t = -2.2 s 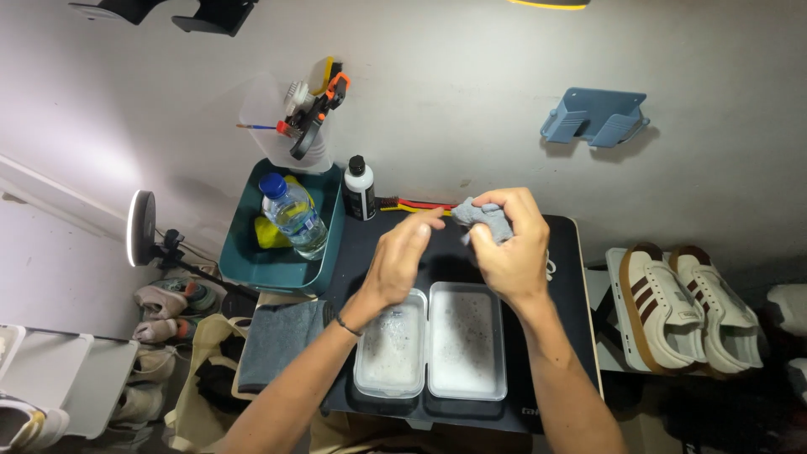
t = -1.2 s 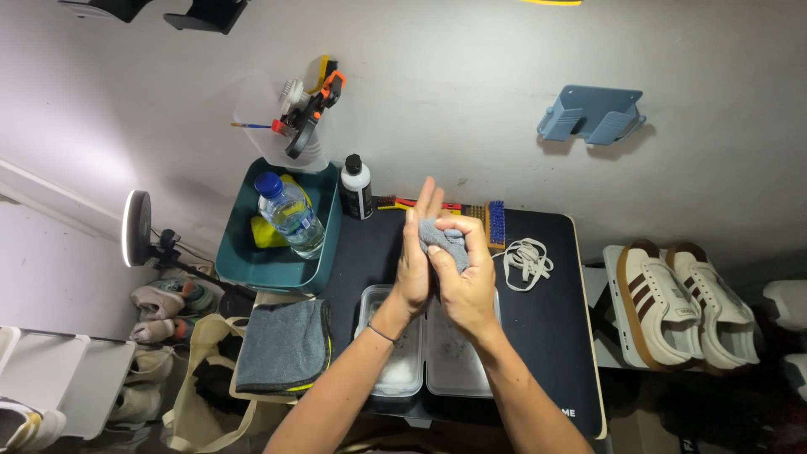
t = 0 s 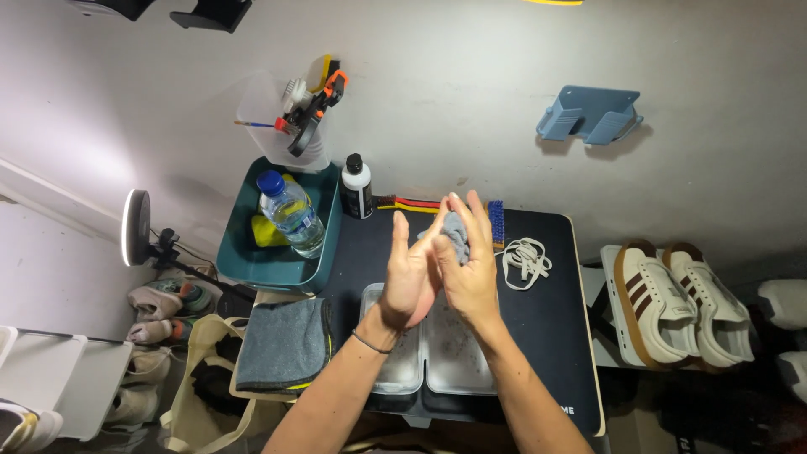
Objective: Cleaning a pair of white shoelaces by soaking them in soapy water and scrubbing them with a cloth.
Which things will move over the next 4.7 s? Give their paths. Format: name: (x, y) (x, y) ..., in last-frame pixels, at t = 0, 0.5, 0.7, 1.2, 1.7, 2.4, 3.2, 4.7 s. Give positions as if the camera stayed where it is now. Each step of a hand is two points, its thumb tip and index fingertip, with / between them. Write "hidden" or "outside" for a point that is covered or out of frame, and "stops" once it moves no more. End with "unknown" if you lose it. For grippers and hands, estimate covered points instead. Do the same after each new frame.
grey microfiber cloth: (454, 236) (450, 240) (451, 248) (439, 233) (434, 235) (437, 238) (435, 236) (454, 242)
left hand: (398, 220)/(450, 203) (403, 224)/(407, 193) (419, 226)/(414, 189) (427, 206)/(437, 193) (413, 211)/(429, 227) (415, 215)/(415, 182) (421, 223)/(429, 242) (413, 219)/(413, 233)
right hand: (449, 230)/(452, 204) (467, 199)/(452, 221) (478, 204)/(456, 234) (474, 237)/(473, 189) (460, 241)/(452, 196) (470, 206)/(452, 228) (459, 239)/(455, 197) (478, 226)/(462, 193)

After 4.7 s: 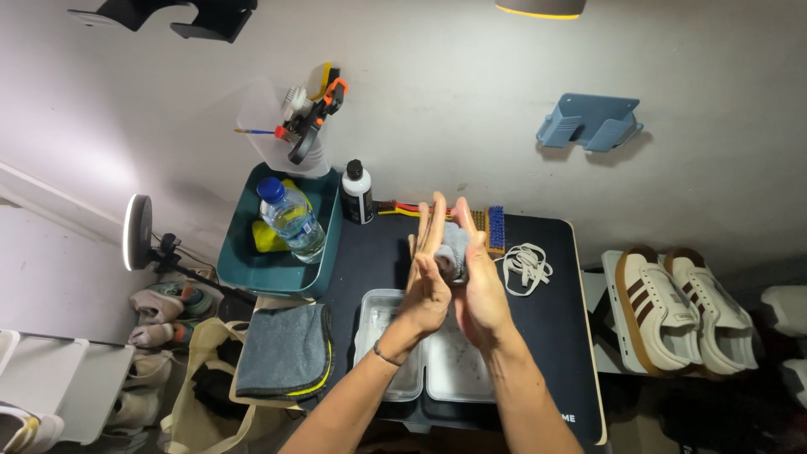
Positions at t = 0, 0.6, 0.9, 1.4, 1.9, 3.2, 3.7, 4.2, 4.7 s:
grey microfiber cloth: (451, 250) (433, 248) (441, 248) (459, 244) (439, 254) (431, 289) (423, 298) (441, 277) (428, 251)
left hand: (410, 227)/(411, 240) (423, 243)/(406, 200) (438, 224)/(457, 243) (413, 225)/(419, 237) (409, 243)/(408, 203) (401, 290)/(400, 250) (404, 278)/(410, 294) (436, 289)/(408, 235) (428, 231)/(430, 240)
right hand: (475, 234)/(459, 201) (454, 217)/(441, 245) (483, 243)/(474, 229) (485, 226)/(472, 196) (445, 225)/(435, 248) (449, 270)/(464, 303) (497, 311)/(481, 253) (452, 262)/(441, 278) (454, 231)/(438, 213)

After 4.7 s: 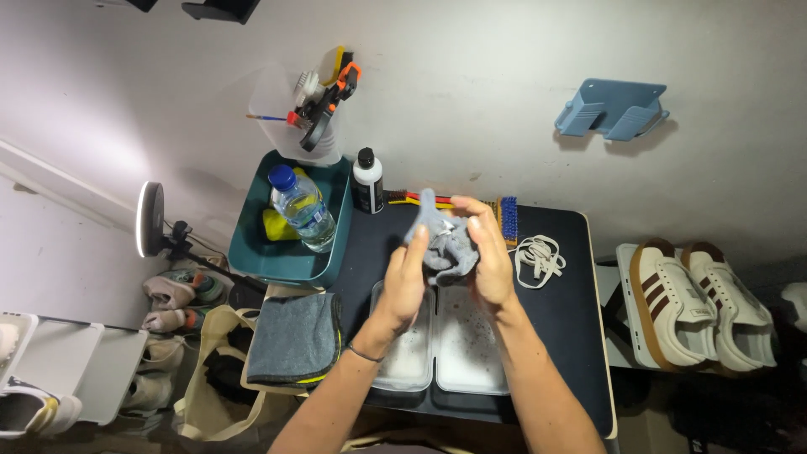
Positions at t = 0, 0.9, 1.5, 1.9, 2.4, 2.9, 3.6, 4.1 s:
grey microfiber cloth: (444, 240) (441, 215) (430, 219) (435, 215) stops
white shoelace: hidden hidden hidden (430, 246) (428, 230) (457, 248) (545, 254) (542, 254)
left hand: (443, 219)/(444, 229) (432, 234)/(420, 205) (407, 244)/(409, 212) (419, 250)/(421, 238) (419, 234)/(417, 231) (441, 241)/(436, 233) (495, 252)/(495, 240) (479, 249)/(483, 247)
right hand: (470, 219)/(454, 201) (464, 209)/(462, 199) (445, 238)/(434, 238) (449, 249)/(452, 253) (441, 253)/(437, 211) (463, 240)/(461, 229) (555, 249)/(556, 238) (577, 253)/(565, 240)

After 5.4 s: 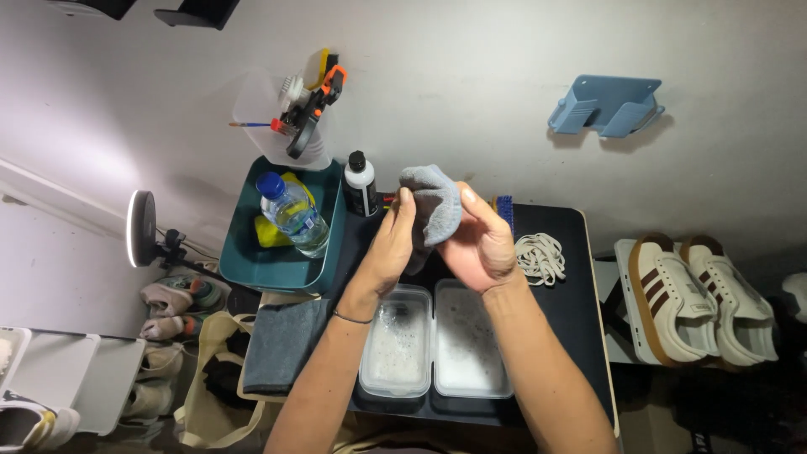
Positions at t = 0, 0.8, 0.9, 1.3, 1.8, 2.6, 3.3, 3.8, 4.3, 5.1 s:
grey microfiber cloth: (431, 209) (437, 231) (448, 230) (480, 245) (410, 253) (428, 202) (424, 205) (404, 214) (420, 208) (413, 217)
left hand: (417, 175)/(426, 176) (448, 220)/(436, 195) (444, 222)/(431, 200) (429, 234)/(421, 209) (441, 274)/(440, 233) (418, 223)/(447, 238) (391, 174)/(436, 215) (395, 185)/(430, 215) (407, 205)/(429, 223) (415, 201)/(427, 209)
right hand: (459, 187)/(438, 179) (431, 196)/(441, 178) (455, 193)/(451, 188) (504, 178)/(487, 210) (410, 244)/(411, 209) (442, 207)/(434, 177) (487, 193)/(436, 204) (419, 212)/(416, 178) (414, 218)/(420, 168) (395, 284)/(418, 229)

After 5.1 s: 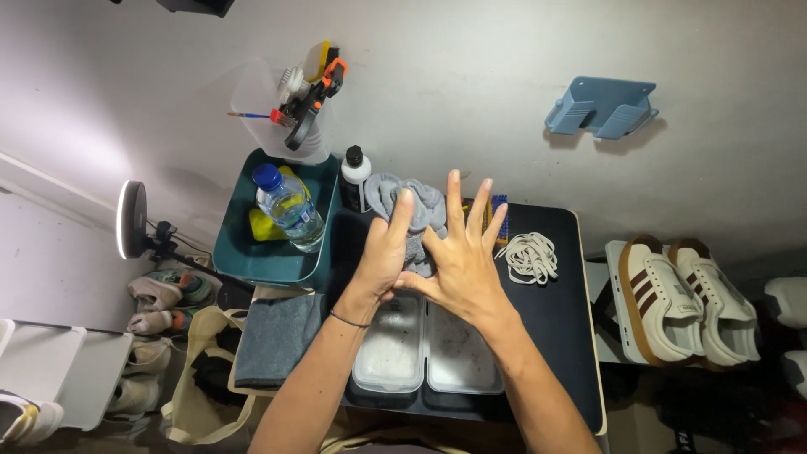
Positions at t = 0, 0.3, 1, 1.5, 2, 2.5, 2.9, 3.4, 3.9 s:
grey microfiber cloth: (411, 214) (407, 212) (423, 233) (450, 232) (462, 227) (457, 245) (458, 245) (418, 241) (447, 239)
left hand: (415, 198)/(425, 206) (431, 215)/(434, 216) (398, 203)/(424, 205) (386, 230)/(481, 222) (356, 202)/(401, 161) (414, 227)/(450, 176) (442, 231)/(442, 180) (416, 254)/(415, 230) (468, 258)/(470, 244)
right hand: (392, 281)/(416, 227) (401, 291)/(402, 233) (476, 194)/(456, 175) (466, 201)/(460, 221) (514, 187)/(497, 202) (469, 194)/(460, 226) (460, 199)/(460, 217) (408, 256)/(399, 229) (449, 230)/(441, 225)

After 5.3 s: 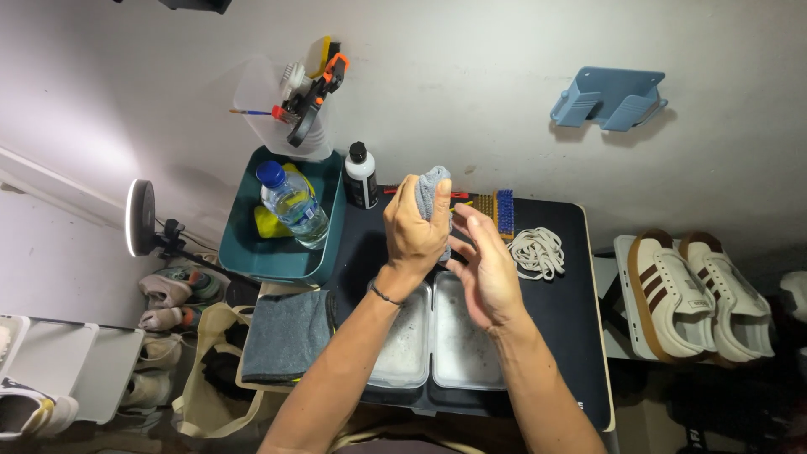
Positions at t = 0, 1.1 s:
grey microfiber cloth: (432, 202) (432, 236)
left hand: (442, 183)/(433, 199) (393, 293)/(384, 262)
right hand: (474, 219)/(461, 207) (433, 204)/(438, 211)

